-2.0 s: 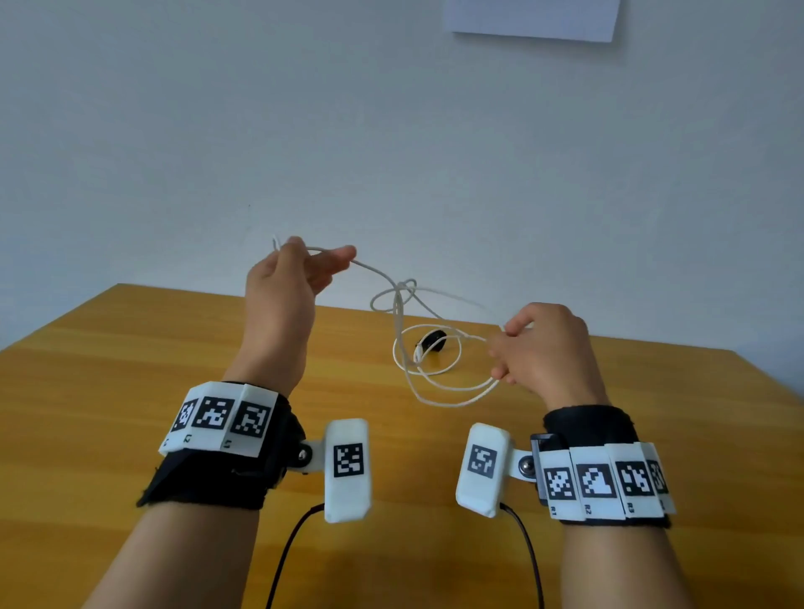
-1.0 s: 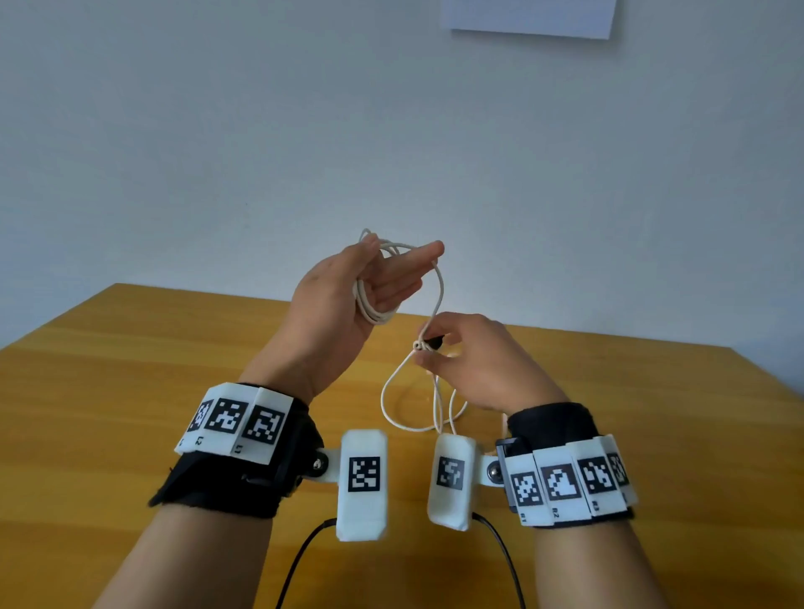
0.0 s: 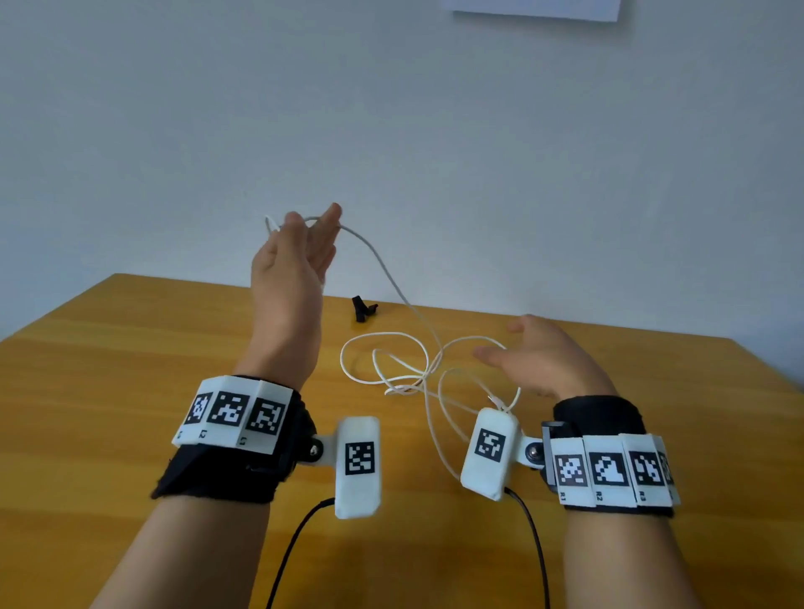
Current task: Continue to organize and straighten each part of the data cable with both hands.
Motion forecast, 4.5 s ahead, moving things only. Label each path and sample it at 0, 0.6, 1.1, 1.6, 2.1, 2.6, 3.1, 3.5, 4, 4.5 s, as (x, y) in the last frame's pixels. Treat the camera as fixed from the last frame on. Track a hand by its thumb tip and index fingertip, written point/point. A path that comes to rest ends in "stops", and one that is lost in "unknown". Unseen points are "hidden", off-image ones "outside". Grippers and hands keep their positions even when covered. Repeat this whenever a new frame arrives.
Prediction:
white data cable: (430, 359) (412, 358) (461, 349) (437, 357) (434, 344) (424, 351) (414, 339) (400, 305) (419, 345) (426, 337)
left hand: (293, 220)/(332, 220) (313, 211)/(353, 222) (272, 219)/(311, 219) (364, 248)/(382, 275) (376, 246)/(407, 281) (349, 241)/(367, 263) (337, 240)/(377, 254) (417, 302)/(411, 326) (418, 309)/(391, 358) (408, 288)/(358, 310)
right hand: (476, 346)/(504, 329) (415, 360)/(414, 367) (521, 321)/(524, 333) (443, 321)/(438, 305) (441, 308)/(433, 315) (439, 323)/(421, 332) (441, 363)/(423, 377) (407, 352)/(402, 370) (412, 346)/(431, 324) (449, 329)/(433, 297)

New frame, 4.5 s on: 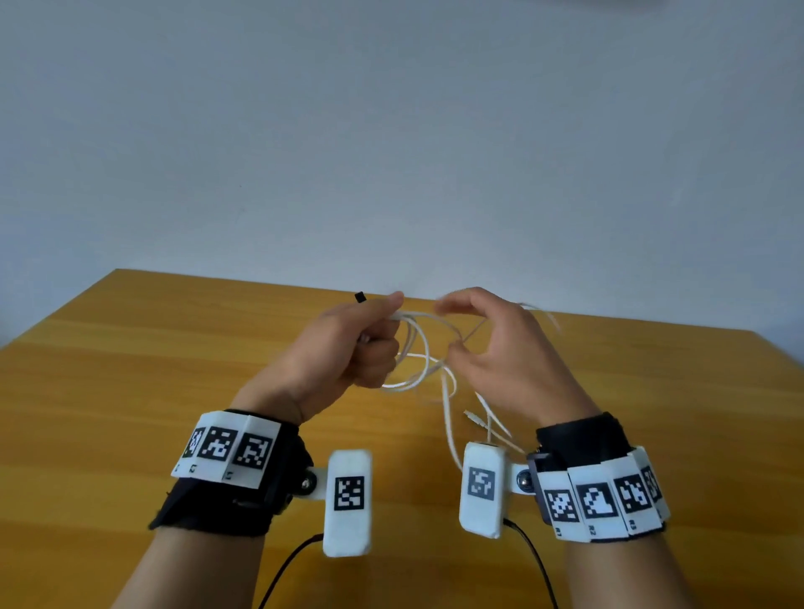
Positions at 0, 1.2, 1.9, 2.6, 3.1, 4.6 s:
white data cable: (427, 352) (430, 371) (428, 386) (419, 345) (405, 295) (407, 310)
left hand: (407, 302)/(355, 327) (420, 299)/(417, 331) (461, 362)/(429, 379) (373, 282)/(386, 306) (306, 259)/(324, 272) (349, 268)/(369, 295)
right hand: (451, 341)/(435, 306) (442, 333)/(426, 330) (443, 357)/(439, 370) (424, 351)/(440, 336) (481, 313)/(474, 318) (445, 362)/(446, 344)

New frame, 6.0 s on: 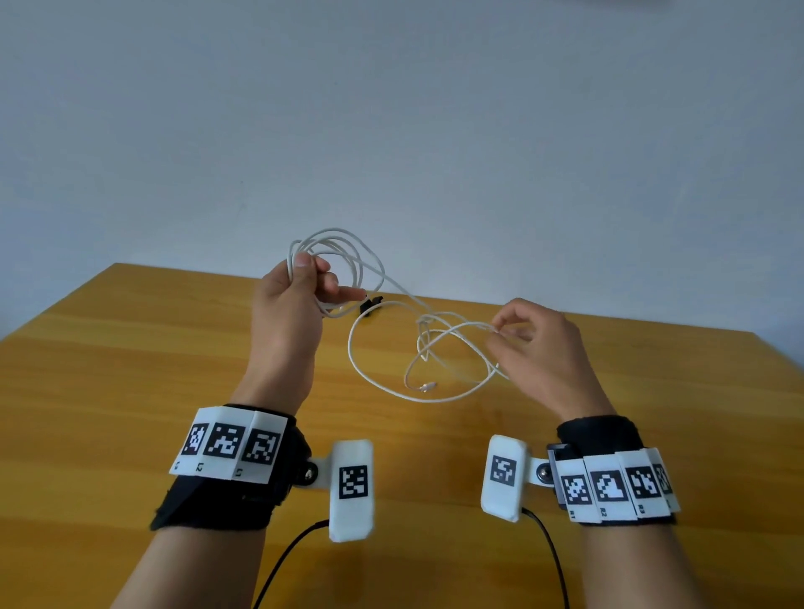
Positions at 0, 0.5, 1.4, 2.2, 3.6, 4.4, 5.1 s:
white data cable: (415, 311) (412, 319) (407, 326) (413, 327) (407, 331) (407, 323) (411, 309)
left hand: (302, 254)/(330, 273) (307, 258)/(334, 275) (309, 263)/(335, 280) (314, 265)/(341, 282) (327, 269)/(349, 284) (308, 264)/(336, 278) (296, 256)/(323, 271)
right hand: (491, 335)/(488, 333) (518, 348)/(504, 356) (454, 314)/(483, 320) (485, 287)/(459, 326) (462, 313)/(439, 335) (504, 309)/(506, 320) (500, 316)/(491, 307)

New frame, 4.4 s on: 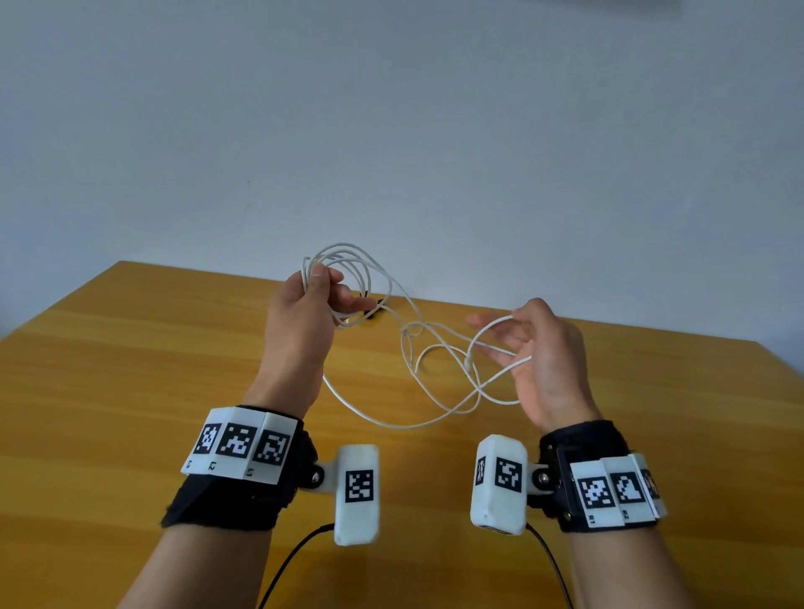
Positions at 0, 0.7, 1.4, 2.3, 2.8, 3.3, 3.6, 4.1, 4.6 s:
white data cable: (412, 326) (417, 312) (439, 294) (420, 307) (420, 314) (419, 296) (434, 303) (446, 302) (443, 315)
left hand: (315, 265)/(342, 280) (303, 257)/(330, 273) (296, 265)/(320, 277) (426, 318)/(377, 320) (409, 321)/(394, 318) (368, 298)/(357, 300) (369, 291)/(340, 307) (353, 281)/(366, 310) (420, 307)/(370, 307)
right hand: (509, 314)/(512, 326) (506, 321)/(497, 312) (530, 314)/(524, 318) (446, 325)/(445, 329) (440, 333)/(451, 292) (500, 333)/(465, 328) (528, 328)/(491, 320) (567, 321)/(535, 307) (554, 329)/(532, 291)

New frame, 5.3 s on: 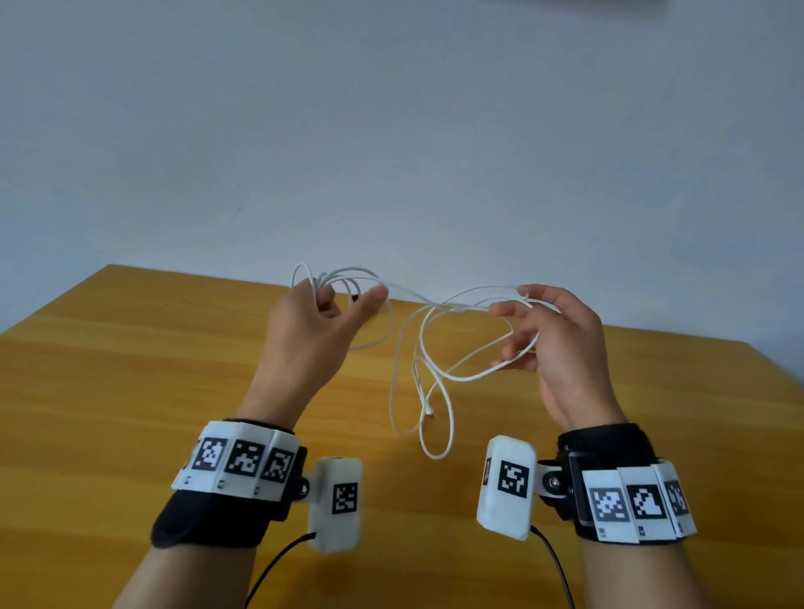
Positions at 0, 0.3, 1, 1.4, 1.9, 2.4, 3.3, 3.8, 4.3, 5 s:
white data cable: (427, 309) (423, 303) (417, 308) (427, 302) (438, 311) (437, 325) (445, 358) (449, 312) (420, 341) (407, 373)
left hand: (378, 285)/(324, 318) (302, 261)/(299, 296) (319, 275)/(346, 299) (295, 271)/(321, 294) (274, 274)/(301, 293) (243, 271)/(269, 287) (303, 274)/(328, 298) (335, 282)/(339, 313) (372, 283)/(391, 301) (386, 330)/(382, 339)
right hand: (524, 319)/(517, 292) (535, 323)/(539, 289) (512, 303)/(496, 309) (544, 312)/(539, 317) (569, 309)/(577, 318) (565, 339)/(577, 313) (524, 317)/(534, 305) (467, 315)/(462, 344) (428, 350)/(407, 341) (406, 374)/(404, 366)

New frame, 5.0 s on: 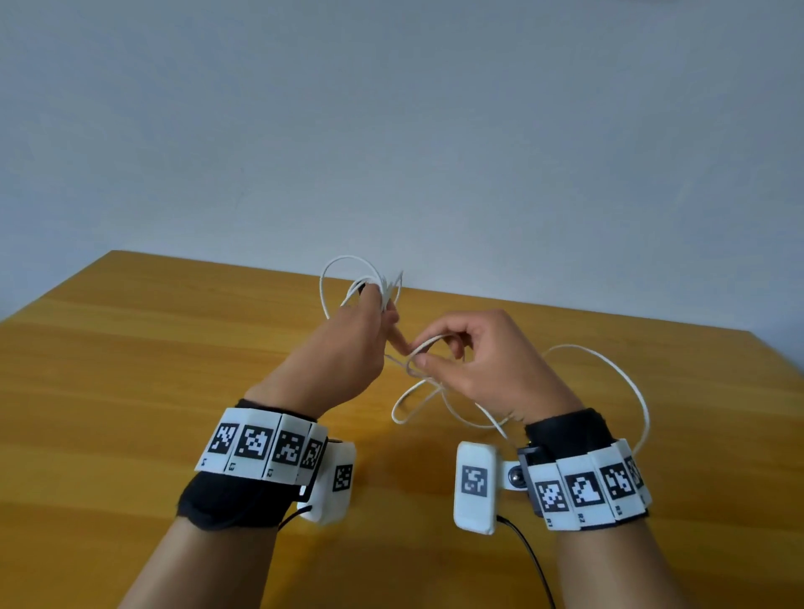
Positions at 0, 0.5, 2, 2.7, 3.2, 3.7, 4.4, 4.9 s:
white data cable: (412, 357) (435, 335) (430, 314) (435, 306) (413, 321) (418, 302) (425, 331) (400, 301)
left hand: (392, 314)/(388, 323) (426, 324)/(385, 354) (377, 275)/(383, 295) (345, 276)/(364, 292) (338, 274)/(374, 294) (326, 267)/(363, 283) (374, 308)/(403, 337) (346, 273)/(377, 290)
right hand: (412, 357)/(409, 349) (457, 305)/(463, 311) (569, 286)/(585, 314) (542, 291)/(542, 299) (454, 346)/(455, 336) (513, 293)/(493, 301) (534, 286)/(524, 289) (515, 299)/(520, 278)

